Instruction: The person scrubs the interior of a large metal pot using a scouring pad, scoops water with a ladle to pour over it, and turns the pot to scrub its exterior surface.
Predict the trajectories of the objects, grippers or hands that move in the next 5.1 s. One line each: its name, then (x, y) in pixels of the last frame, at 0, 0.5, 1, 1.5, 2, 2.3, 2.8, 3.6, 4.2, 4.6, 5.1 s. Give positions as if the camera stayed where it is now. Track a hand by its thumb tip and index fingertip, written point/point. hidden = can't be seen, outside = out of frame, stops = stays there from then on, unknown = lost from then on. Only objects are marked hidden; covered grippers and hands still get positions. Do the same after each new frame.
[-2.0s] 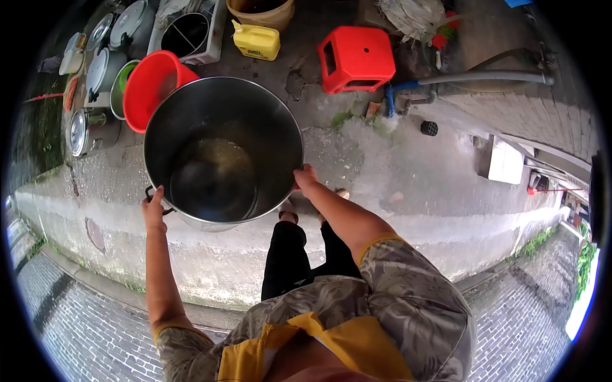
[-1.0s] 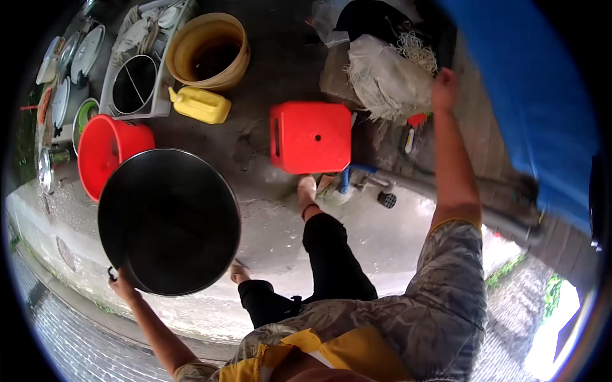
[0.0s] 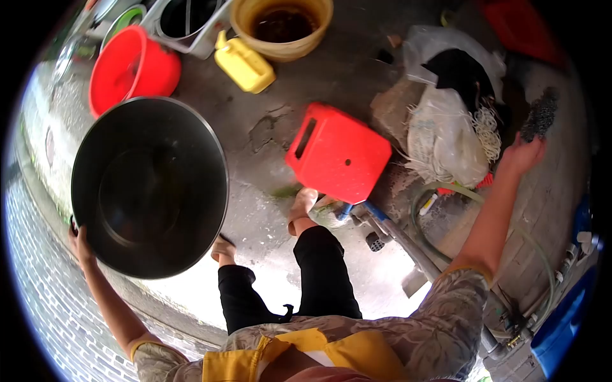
large stainless steel pot: (149, 187) (122, 225) (127, 268) (142, 273) (143, 285) (135, 285) (134, 268) (127, 269) (122, 277) (126, 268) (127, 271)
steel wool scouring pad: (540, 117) (159, 234) (159, 160) (147, 269) (156, 172) hidden hidden hidden hidden hidden hidden
left hand: (80, 225)/(74, 217) (77, 232)/(73, 229) (102, 291)/(103, 284) (119, 305)/(119, 296) (126, 311)/(126, 303) (126, 311)/(125, 301) (130, 317)/(130, 308) (128, 317)/(129, 307) (124, 313)/(125, 304) stops
right hand: (535, 137)/(539, 132) (174, 234)/(165, 220) (169, 174)/(166, 168) (156, 272)/(157, 270) (166, 184)/(162, 178) (165, 263)/(160, 260) (166, 192)/(165, 188) (130, 214)/(121, 210) (154, 198)/(144, 191) (138, 195)/(128, 186) (136, 189)/(128, 181)

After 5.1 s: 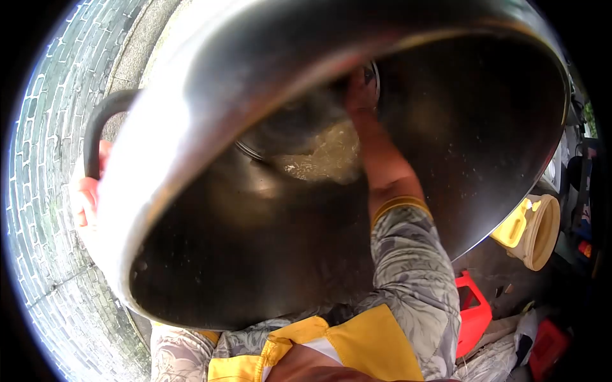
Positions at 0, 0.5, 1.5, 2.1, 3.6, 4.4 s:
large stainless steel pot: (330, 158) (342, 166) (327, 165) (298, 169) (380, 246) (386, 244)
steel wool scouring pad: hidden hidden hidden hidden (400, 200) (257, 233)
left hand: (66, 166)/(114, 141) (56, 220)/(122, 147) (75, 166)/(119, 142) (77, 134)/(116, 115) (230, 5)/(253, 17) (202, 27)/(226, 30)
right hand: (350, 84)/(359, 67) (360, 109)/(364, 96) (338, 59)/(351, 41) (213, 111)/(213, 93) (394, 217)/(392, 197) (249, 233)/(251, 188)

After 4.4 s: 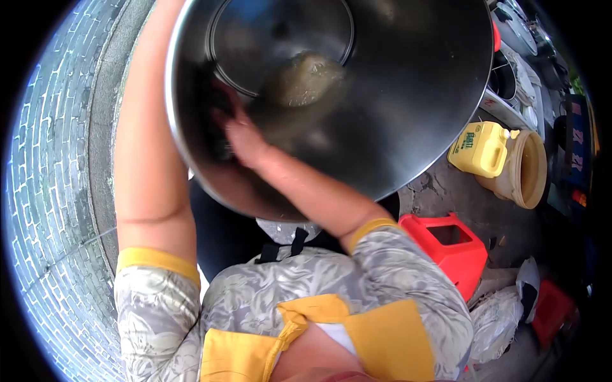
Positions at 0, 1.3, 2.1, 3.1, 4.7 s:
large stainless steel pot: (325, 95) (305, 50) (341, 58) (334, 58) hidden
steel wool scouring pad: (218, 119) (354, 95) (404, 118) (448, 67) hidden
right hand: (210, 114)/(215, 83) (350, 113)/(343, 98) (405, 143)/(404, 123) (443, 96)/(445, 73) unknown

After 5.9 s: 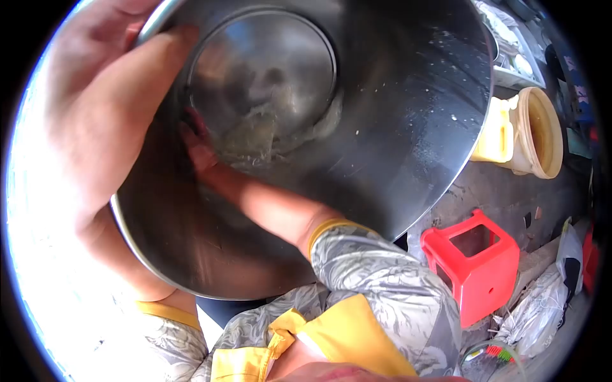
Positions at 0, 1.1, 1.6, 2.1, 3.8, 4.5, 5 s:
large stainless steel pot: (301, 134) (318, 166) (313, 176) (316, 189) (287, 168) (250, 156) (246, 181)
steel wool scouring pad: (189, 129) (215, 181) (328, 203) (431, 85) (425, 114) (389, 156) (301, 241)
left hand: (162, 33)/outside outside outside outside (140, 11)/outside (109, 189)/(92, 161) (152, 15)/outside
right hand: (182, 129)/(186, 113) (200, 179)/(202, 152) (338, 213)/(330, 194) (427, 134)/(422, 116) (439, 142)/(426, 119) (400, 178)/(392, 153) (317, 255)/(304, 235)

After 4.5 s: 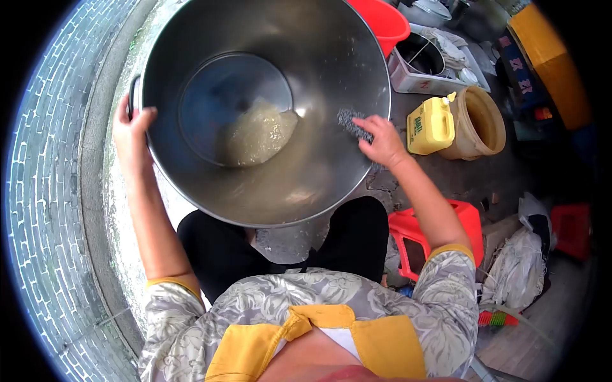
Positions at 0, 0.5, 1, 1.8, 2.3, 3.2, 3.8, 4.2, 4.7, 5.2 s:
large stainless steel pot: (265, 107) (260, 124) (267, 136) (228, 102) (240, 96) (246, 115) (224, 104) (233, 106) (237, 105) (224, 103)
steel wool scouring pad: (354, 124) (288, 196) (296, 165) (263, 123) (322, 44) (282, 81) (201, 47) (298, 99) outside (332, 82)
left hand: (151, 107)/(132, 92) (242, 3)/outside (249, 5)/outside (199, 39)/(202, 30) outside (198, 11)/(204, 9) (176, 12)/(183, 9) (165, 11)/(173, 8) (175, 5)/(185, 3) (155, 15)/(163, 12)
right hand: (363, 140)/(355, 121) (302, 205)/(290, 192) (307, 185)/(297, 177) (263, 138)/(261, 132) (314, 43)/(300, 46) (288, 96)/(285, 93) (206, 52)/(195, 56) (296, 88)/(299, 85) (208, 8)/outside (334, 68)/(349, 62)

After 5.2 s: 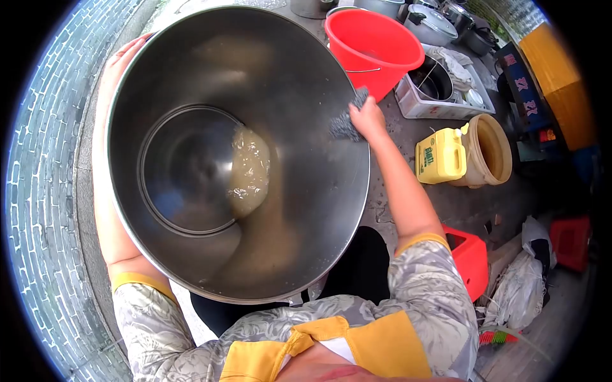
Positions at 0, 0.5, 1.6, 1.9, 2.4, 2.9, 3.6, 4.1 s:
large stainless steel pot: (238, 155) (249, 151) (238, 96) (231, 84) (196, 93) (207, 67) (184, 50) (216, 45)
steel wool scouring pad: (350, 118) (277, 21) (305, 22) (328, 108) (282, 38) (209, 182) (208, 70) (275, 61)
left hand: (148, 39)/(159, 33) (183, 19)/(194, 17) (248, 9)/(247, 7) (262, 20)/(252, 15) (231, 46)/(235, 42) (129, 62)/(138, 58) (172, 104)/(166, 103) (246, 95)/(233, 106)
right hand: (353, 103)/(369, 97) (271, 20)/outside outside/(291, 17) (309, 97)/(347, 90) (284, 17)/(297, 36) (218, 226)/(219, 172) (227, 82)/(228, 62) (313, 57)/(299, 58)

